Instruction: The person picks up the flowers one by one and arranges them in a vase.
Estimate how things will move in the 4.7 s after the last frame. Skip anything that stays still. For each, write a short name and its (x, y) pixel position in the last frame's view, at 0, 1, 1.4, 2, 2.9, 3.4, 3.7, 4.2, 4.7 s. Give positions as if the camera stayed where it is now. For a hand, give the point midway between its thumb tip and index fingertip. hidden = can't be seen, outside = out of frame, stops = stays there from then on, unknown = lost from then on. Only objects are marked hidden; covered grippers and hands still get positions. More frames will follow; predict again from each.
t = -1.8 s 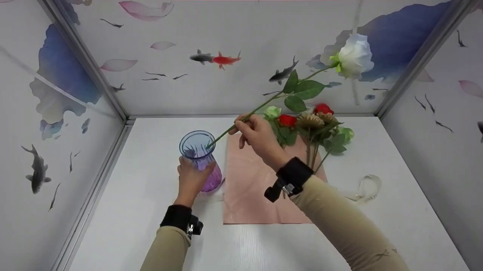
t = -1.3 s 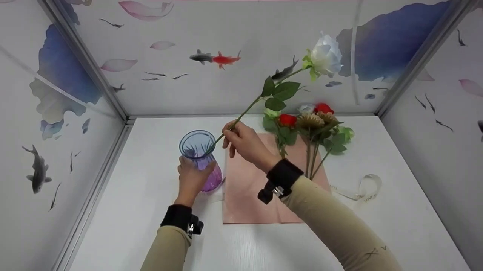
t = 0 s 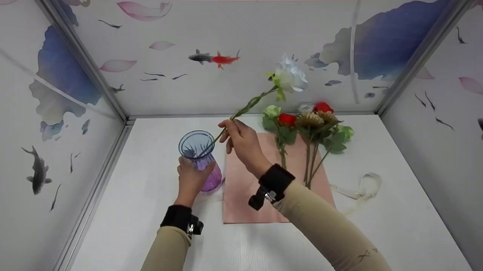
white rose: (258, 99) (237, 117) (227, 118) stops
right hand: (225, 126) (217, 143) (220, 139) (228, 137) (294, 146) (311, 149) (319, 150) (329, 157) (328, 166)

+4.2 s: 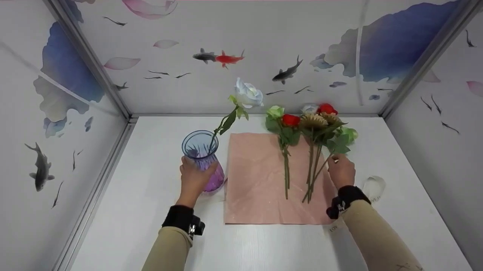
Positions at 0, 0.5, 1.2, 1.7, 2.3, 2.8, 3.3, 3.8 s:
light green rose: (337, 147) (337, 147) (337, 147) (337, 148) (342, 154) (345, 153) (352, 155) (360, 151)
right hand: (332, 159) (331, 168) (328, 170) (328, 169) (330, 173) (331, 170) (334, 170) (339, 164)

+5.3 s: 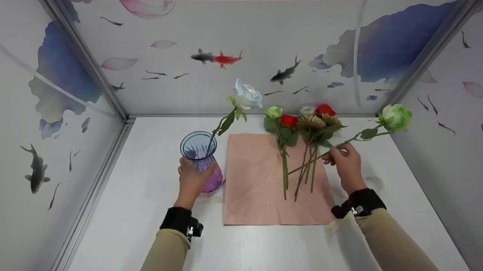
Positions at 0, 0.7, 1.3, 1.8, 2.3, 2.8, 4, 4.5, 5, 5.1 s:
light green rose: (360, 135) (353, 127) (338, 125) (327, 122) (316, 114) (312, 112) (270, 122) (260, 119) (256, 119) (256, 119)
right hand: (335, 151) (323, 141) (307, 139) (294, 137) (283, 132) (276, 128) (239, 136) (232, 141) (232, 136) (233, 133)

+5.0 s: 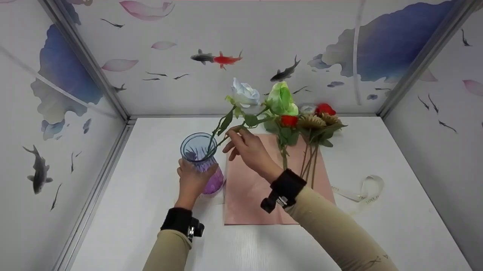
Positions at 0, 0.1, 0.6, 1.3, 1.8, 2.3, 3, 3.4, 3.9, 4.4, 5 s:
light green rose: (255, 119) (255, 119) (257, 121) (247, 121) (237, 124) (231, 125) (226, 123) (223, 134) stops
right hand: (231, 136) (233, 133) (238, 131) (230, 134) (223, 141) (219, 141) (226, 148) (237, 154) (263, 156) (282, 157) (306, 161)

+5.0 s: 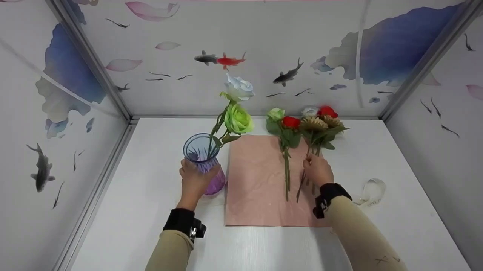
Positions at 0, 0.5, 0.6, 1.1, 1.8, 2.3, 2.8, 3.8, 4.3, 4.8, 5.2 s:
red rose: (322, 139) (322, 139) (322, 139) (322, 139) (322, 139) (324, 139) (324, 138) (342, 126) (321, 121) (285, 133) (279, 147)
right hand: (307, 163) (323, 171) (324, 172) (321, 174) (323, 179) (326, 179) (327, 178) (325, 175) (315, 178) (313, 185) (317, 193)

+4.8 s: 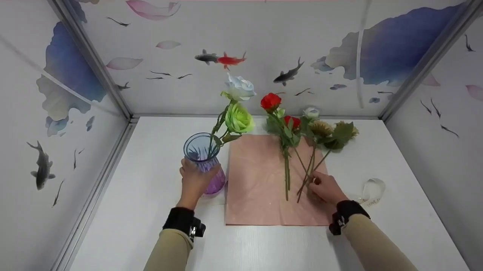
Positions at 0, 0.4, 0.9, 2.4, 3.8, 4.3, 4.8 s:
red rose: (285, 132) (278, 146) (278, 160) (273, 163) (300, 127) (320, 122) (324, 120)
right hand: (312, 185) (316, 193) (321, 202) (290, 177) (304, 153) (302, 144) (301, 137)

